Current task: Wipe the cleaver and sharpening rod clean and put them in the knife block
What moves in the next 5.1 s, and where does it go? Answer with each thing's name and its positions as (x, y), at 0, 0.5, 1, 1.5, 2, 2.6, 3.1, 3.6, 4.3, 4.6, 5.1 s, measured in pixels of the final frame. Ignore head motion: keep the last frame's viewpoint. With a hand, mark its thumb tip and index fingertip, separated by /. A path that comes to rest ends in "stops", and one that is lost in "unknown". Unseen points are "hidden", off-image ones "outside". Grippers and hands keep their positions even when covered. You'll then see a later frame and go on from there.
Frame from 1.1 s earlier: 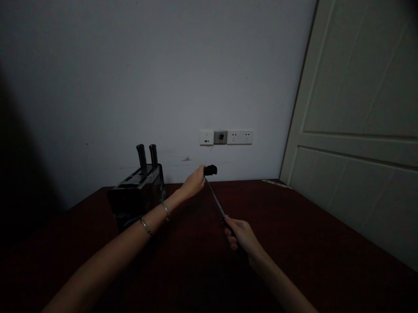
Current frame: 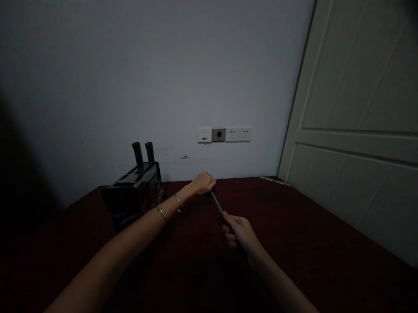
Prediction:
black and white cleaning cloth: (208, 187) (217, 199) (222, 209) (209, 177) (189, 185) (188, 179) (207, 183) (209, 182) (181, 178) (187, 178) (211, 187)
left hand: (216, 182)/(211, 188) (227, 192)/(219, 200) (235, 201)/(224, 208) (202, 166)/(206, 174) (186, 179)/(190, 178) (188, 178)/(188, 177) (205, 189)/(211, 179) (207, 189)/(212, 180) (178, 178)/(182, 177) (185, 179)/(189, 178) (214, 192)/(219, 187)
right hand: (221, 211)/(223, 223) (224, 209)/(223, 217) (226, 207)/(225, 216) (223, 213)/(225, 219) (225, 215)/(218, 218) (221, 216)/(216, 231) (221, 216)/(219, 232) (225, 214)/(228, 233) (225, 218)/(221, 225) (224, 218)/(224, 226) (218, 229)/(232, 235)

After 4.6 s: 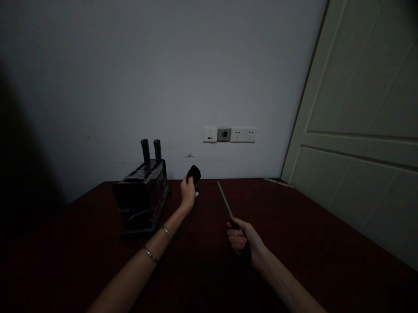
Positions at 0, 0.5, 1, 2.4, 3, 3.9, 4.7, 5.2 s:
sharpening rod with black handle: (231, 215) (228, 217) (227, 219) (230, 214) (226, 210) (224, 213) (222, 210) (221, 211)
black and white cleaning cloth: (194, 177) (218, 186) (209, 189) (227, 204) (212, 181) (209, 211) (222, 225) (218, 227)
left hand: (192, 177)/(195, 176) (220, 191)/(225, 186) (222, 189)/(217, 197) (230, 207)/(238, 213) (206, 181)/(213, 176) (208, 214)/(215, 210) (218, 230)/(228, 226) (215, 231)/(223, 227)
right hand: (230, 216)/(231, 225) (225, 227)/(239, 233) (228, 238)/(230, 232) (232, 234)/(231, 227) (223, 229)/(226, 227) (221, 231)/(222, 233) (221, 234)/(222, 233) (220, 236)/(220, 239)

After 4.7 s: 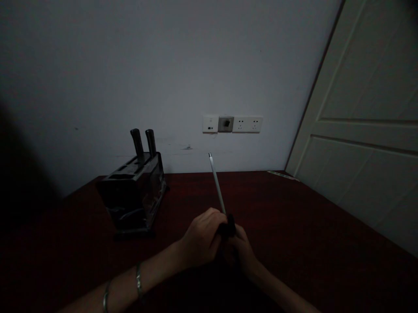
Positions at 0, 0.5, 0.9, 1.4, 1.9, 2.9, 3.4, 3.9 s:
black and white cleaning cloth: (224, 228) (219, 231) (218, 231) (207, 209) (222, 226) (216, 224) (198, 207) (200, 208)
left hand: (219, 234)/(231, 229) (216, 236)/(226, 231) (215, 234)/(222, 231) (208, 208)/(210, 201) (222, 231)/(232, 223) (218, 224)/(227, 224) (204, 205)/(210, 201) (205, 206)/(212, 205)
right hand: (223, 236)/(223, 234) (222, 239)/(222, 242) (223, 243)/(227, 249) (229, 234)/(226, 234) (224, 233)/(226, 233) (222, 239)/(224, 238) (218, 230)/(222, 230) (221, 222)/(221, 232)

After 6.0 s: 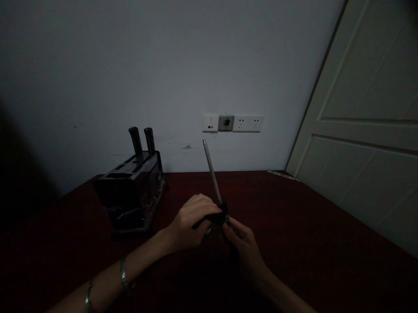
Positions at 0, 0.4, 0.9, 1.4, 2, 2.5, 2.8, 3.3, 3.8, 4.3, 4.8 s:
sharpening rod with black handle: (219, 201) (220, 204) (223, 204) (236, 204) (223, 203) (221, 207) (221, 208) (222, 209) (221, 209) (224, 209) (222, 205)
black and white cleaning cloth: (214, 218) (218, 223) (215, 221) (209, 210) (216, 215) (218, 220) (217, 221) (215, 223) (215, 224) (212, 222) (213, 217)
left hand: (212, 219)/(224, 216) (216, 224)/(228, 222) (212, 221)/(224, 220) (209, 207)/(216, 203) (214, 216)/(225, 213) (217, 220)/(227, 220) (215, 220)/(225, 220) (214, 222)/(223, 219) (210, 221)/(224, 225) (208, 220)/(221, 222) (210, 214)/(219, 212)
right hand: (223, 226)/(216, 222) (223, 228)/(218, 228) (229, 225)/(227, 231) (230, 215)/(231, 226) (223, 222)/(221, 229) (223, 224)/(221, 233) (224, 225)/(223, 237) (225, 226)/(223, 237) (226, 228)/(223, 236) (229, 226)/(222, 232) (222, 225)/(225, 232)

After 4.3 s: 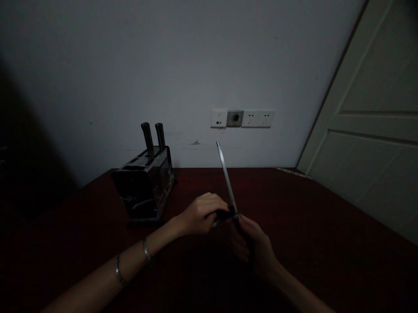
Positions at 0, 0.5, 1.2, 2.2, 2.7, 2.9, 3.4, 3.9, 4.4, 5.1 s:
sharpening rod with black handle: (233, 203) (231, 199) (234, 200) (231, 200) (234, 201) (230, 205) (230, 200) (232, 201) (241, 199) (240, 200)
black and white cleaning cloth: (221, 215) (223, 209) (213, 202) (226, 216) (211, 199) (212, 204) (224, 213) (224, 213) (214, 204) (223, 235)
left hand: (217, 213)/(231, 215) (219, 207)/(229, 205) (213, 199)/(220, 195) (222, 216)/(236, 214) (210, 196)/(216, 194) (212, 200)/(219, 197) (224, 215)/(234, 210) (222, 213)/(233, 212) (211, 205)/(218, 200) (220, 262)/(233, 215)
right hand: (238, 219)/(231, 224) (231, 218)/(234, 224) (236, 211)/(228, 212) (239, 215)/(233, 229) (239, 216)/(235, 221) (235, 217)/(231, 224) (238, 217)/(234, 232) (239, 216)/(232, 225) (246, 208)/(238, 213) (244, 210)/(237, 217)

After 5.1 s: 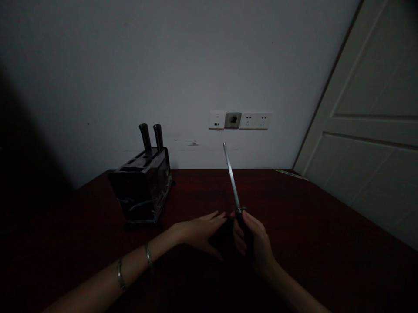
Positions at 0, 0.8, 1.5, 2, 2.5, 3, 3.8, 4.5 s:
sharpening rod with black handle: (237, 202) (234, 201) (231, 203) (232, 204) (223, 157) outside (121, 83) (128, 96)
left hand: (218, 264)/(231, 217) (224, 217)/(217, 221) (240, 260)/(250, 255) (241, 276)/(247, 272) (228, 191)/(243, 171) unknown
right hand: (242, 212)/(234, 218) (238, 212)/(231, 217) (236, 216)/(227, 220) (239, 217)/(225, 220) unknown

